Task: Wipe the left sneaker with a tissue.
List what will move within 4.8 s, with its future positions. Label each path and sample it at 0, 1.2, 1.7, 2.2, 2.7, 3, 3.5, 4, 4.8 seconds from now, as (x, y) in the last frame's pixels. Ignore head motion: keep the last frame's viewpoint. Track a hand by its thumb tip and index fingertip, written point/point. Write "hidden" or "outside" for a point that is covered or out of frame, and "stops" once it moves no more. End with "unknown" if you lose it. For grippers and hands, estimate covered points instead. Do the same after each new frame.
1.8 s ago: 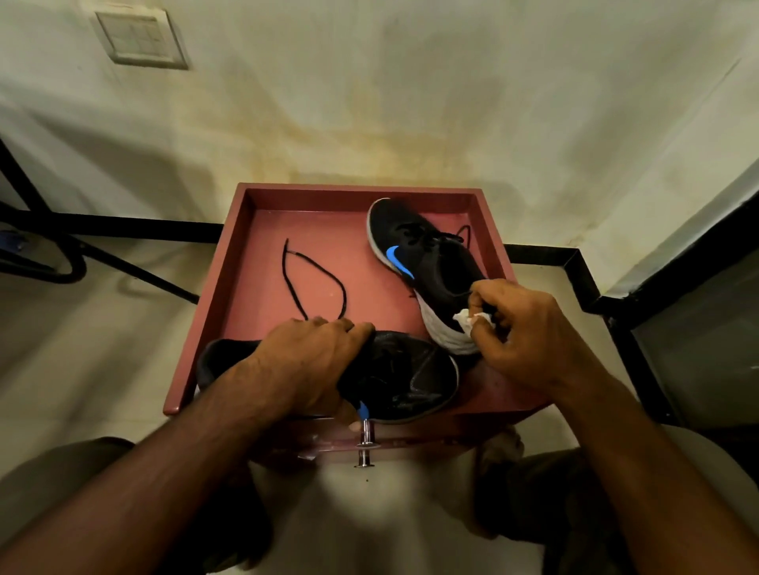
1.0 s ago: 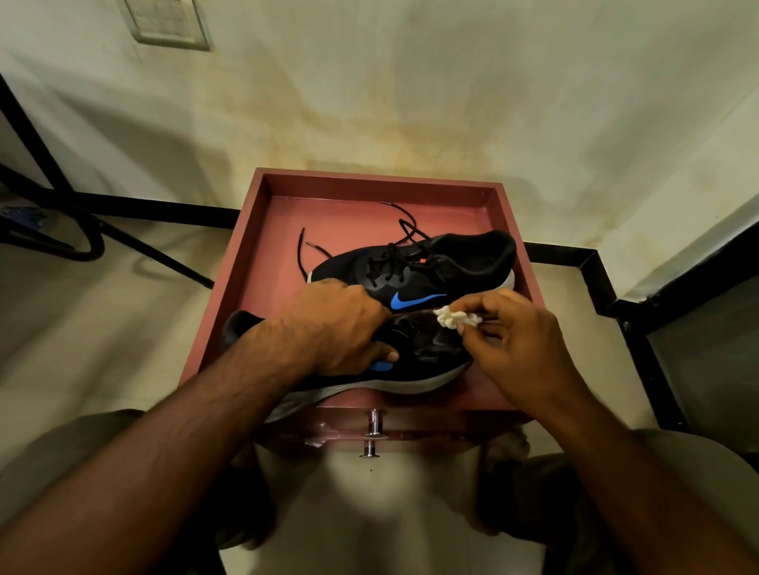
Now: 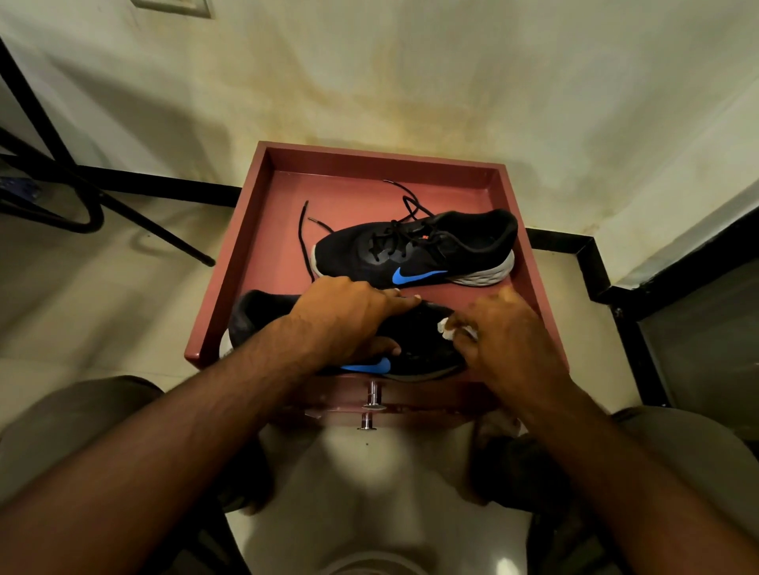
black sneaker with blue swoosh: (350, 340) (351, 342) (360, 340) (370, 341) (369, 316) (372, 319) (372, 338) (369, 350) (371, 340)
crumpled white tissue: (451, 330) (449, 325) (468, 302) (520, 276) (538, 268) (512, 267) (496, 276) (499, 305) (443, 327)
left hand: (407, 341)/(433, 284) (392, 346)/(411, 291) (398, 347)/(409, 289) (381, 351)/(379, 300) (376, 306)/(379, 272) (386, 319)/(387, 287) (383, 366)/(392, 320) (398, 383)/(384, 285) (393, 371)/(389, 271)
right hand: (449, 324)/(446, 314) (443, 323)/(438, 318) (466, 307)/(469, 302) (524, 264)/(529, 256) (543, 267)/(536, 249) (518, 256)/(507, 251) (496, 264)/(498, 250) (497, 307)/(501, 277) (441, 324)/(455, 306)

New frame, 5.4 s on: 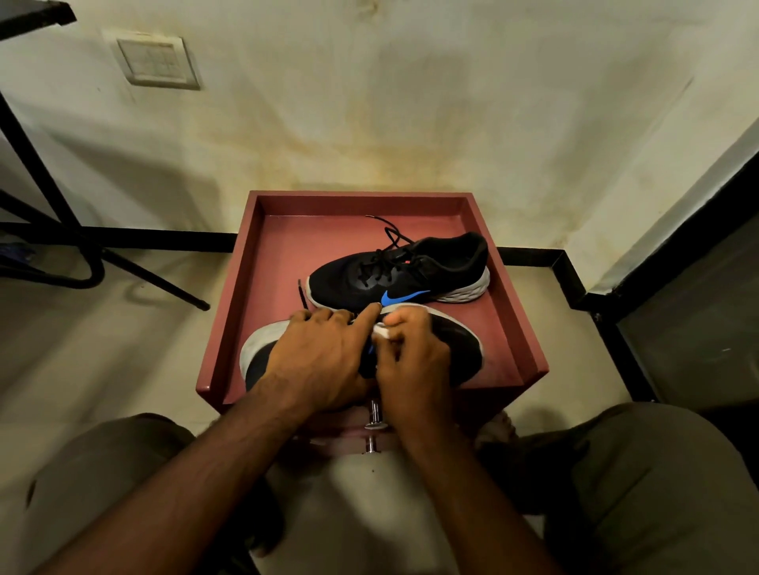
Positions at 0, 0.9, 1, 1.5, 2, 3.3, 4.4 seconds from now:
black sneaker with blue swoosh: (364, 351) (367, 349) (366, 348) (365, 347) (367, 349) (376, 362) (378, 362)
crumpled white tissue: (381, 331) (410, 325) (410, 319) (429, 314) (433, 315) (489, 333) (460, 336)
left hand: (385, 369)/(378, 294) (391, 368)/(377, 290) (392, 366)/(377, 292) (391, 366)/(376, 291) (390, 364)/(375, 289) (385, 361)/(382, 331) (394, 365)/(394, 333)
right hand: (385, 331)/(392, 324) (416, 321)/(414, 321) (421, 325)/(418, 326) (441, 322)/(436, 322) (443, 310)/(445, 304) (491, 333)/(498, 323) (466, 344)/(469, 336)

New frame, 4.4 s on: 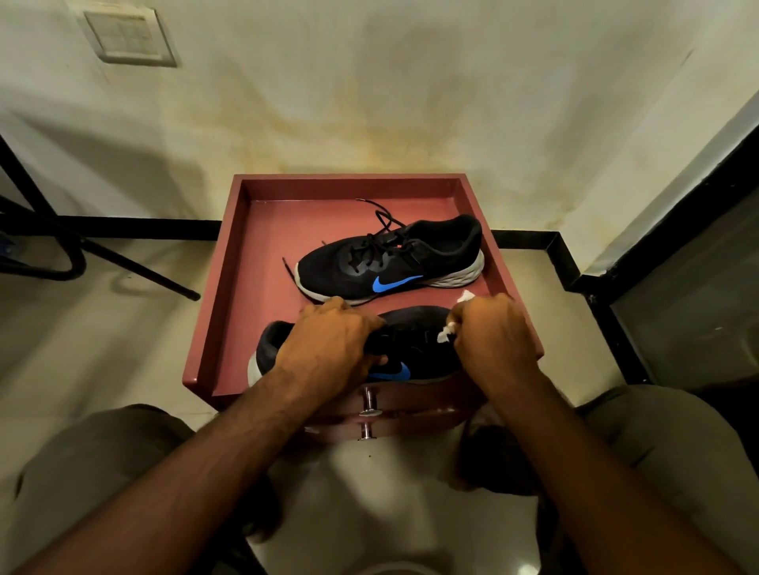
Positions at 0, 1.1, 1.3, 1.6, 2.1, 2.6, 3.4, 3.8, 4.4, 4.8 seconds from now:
crumpled white tissue: (454, 320) (407, 300) (458, 324) (425, 313) (481, 313) (459, 326) (371, 310) (451, 354) (376, 311) (442, 353)
left hand: (386, 351)/(387, 318) (391, 350)/(351, 317) (393, 348)/(351, 320) (393, 353)/(354, 324) (394, 353)/(355, 321) (400, 350)/(360, 319) (391, 347)/(358, 318) (396, 349)/(356, 324) (390, 351)/(357, 323) (395, 352)/(354, 329)
right hand: (460, 328)/(463, 320) (413, 308)/(414, 309) (477, 331)/(471, 329) (440, 320)/(429, 323) (491, 308)/(485, 296) (454, 318)/(448, 308) (379, 299)/(369, 297) (459, 356)/(450, 353) (394, 303)/(383, 304) (458, 342)/(449, 342)

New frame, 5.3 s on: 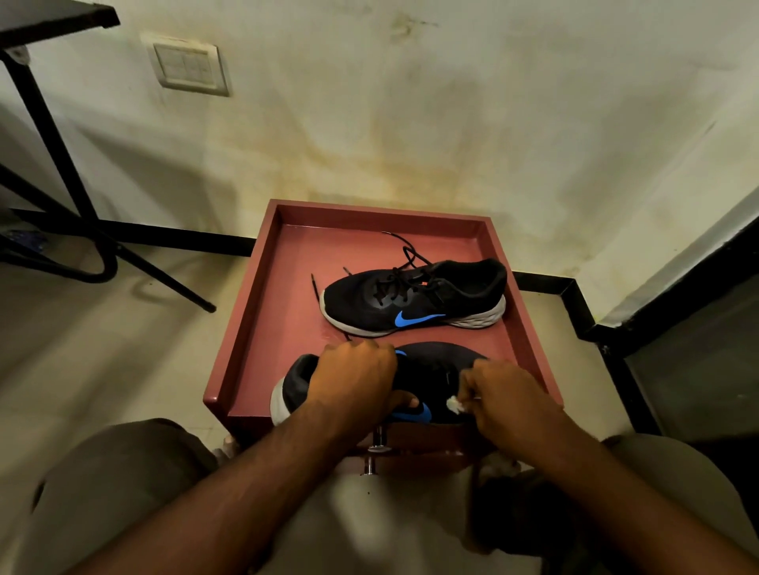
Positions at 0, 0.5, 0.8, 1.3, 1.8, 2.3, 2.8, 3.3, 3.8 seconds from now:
black sneaker with blue swoosh: (391, 384) (394, 380) (398, 383) (410, 354) (433, 386) (406, 402) (398, 396) (399, 410) (416, 411)
crumpled white tissue: (455, 404) (475, 364) (552, 308) (525, 303) (506, 311) (465, 345) (429, 341) (377, 338) (452, 407)
left hand: (416, 391)/(382, 359) (424, 391)/(388, 355) (401, 401)/(367, 342) (405, 368)/(368, 305) (362, 347)/(376, 314) (342, 354)/(347, 305) (345, 342)/(345, 287) (336, 363)/(316, 305) (331, 350)/(322, 327)
right hand: (473, 398)/(466, 397) (482, 363)/(479, 366) (542, 311)/(541, 315) (516, 308)/(518, 312) (494, 323)/(501, 321) (441, 362)/(446, 356) (397, 358)/(399, 359) (381, 339)/(375, 339) (465, 418)/(456, 409)

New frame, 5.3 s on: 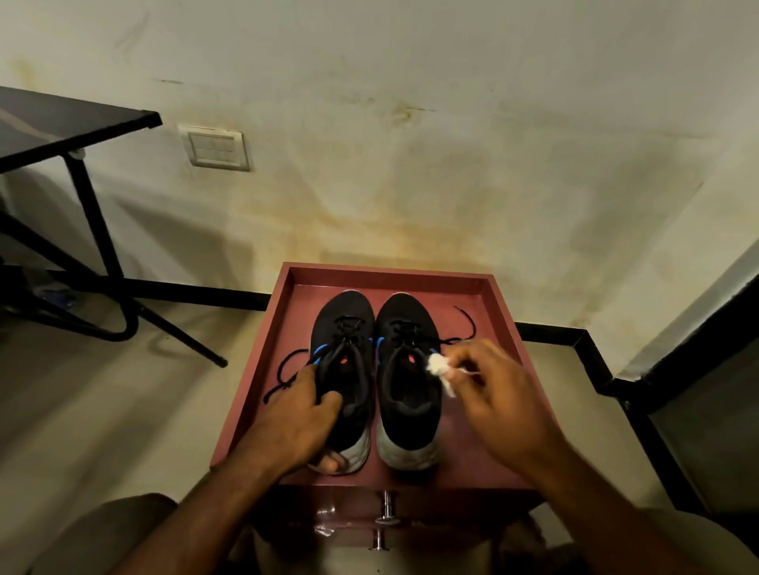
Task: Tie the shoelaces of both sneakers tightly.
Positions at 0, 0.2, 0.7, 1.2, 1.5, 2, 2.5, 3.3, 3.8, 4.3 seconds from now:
crumpled white tissue: (441, 370) (493, 417) (479, 404) (459, 384) stops
black shoelace: (338, 336) (338, 336) (340, 334) (340, 315) (319, 308) (333, 303) (340, 320) (409, 252) (356, 301) (351, 304)
left hand: (333, 384)/(329, 361) (349, 372)/(332, 369) (358, 344)/(346, 333) (331, 278)/(349, 281) (298, 268)/(312, 266) (323, 275)/(333, 274) (318, 275)/(331, 275) (397, 260)/(414, 262) (342, 265)/(357, 263) (348, 258)/(368, 251)
right hand: (446, 373)/(444, 377) (506, 412)/(506, 419) (422, 420)/(415, 378) (343, 336)/(344, 324) (361, 321)/(357, 309) (406, 284)/(401, 271) (387, 337)/(371, 325) (465, 243)/(469, 212) (348, 331)/(341, 341) (327, 357)/(317, 360)

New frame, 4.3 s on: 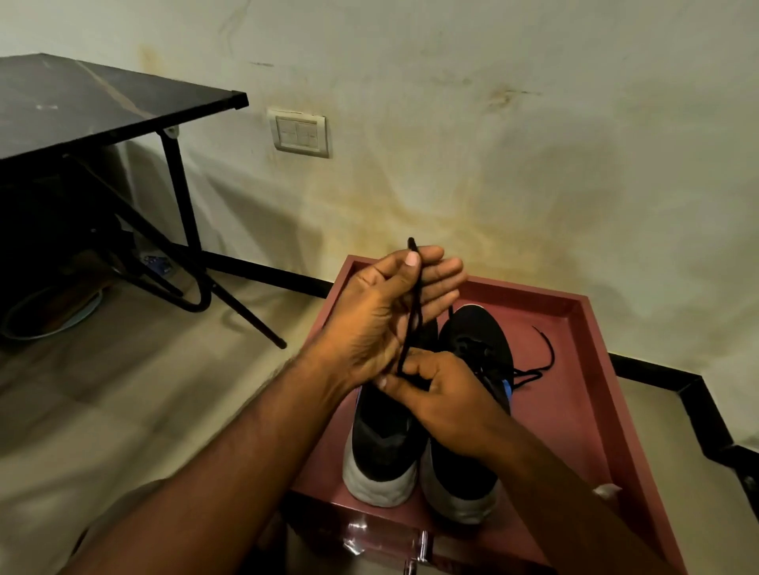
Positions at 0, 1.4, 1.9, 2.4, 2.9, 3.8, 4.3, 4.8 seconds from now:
black shoelace: (413, 318) (436, 318) (427, 329) (416, 339) (410, 337) (422, 338) (413, 346) (436, 328)
left hand: (416, 263)/(441, 257) (431, 337)/(439, 301) (423, 334)/(435, 326) (413, 324)/(414, 334) (406, 309)/(409, 338) (417, 309)/(417, 337) (384, 290)/(382, 322) (436, 328)/(425, 316)
right hand: (378, 372)/(366, 372) (433, 322)/(433, 315) (424, 345)/(431, 310) (438, 346)/(420, 345) (411, 341)/(406, 353) (429, 351)/(423, 356) (495, 316)/(482, 350) (441, 333)/(435, 321)

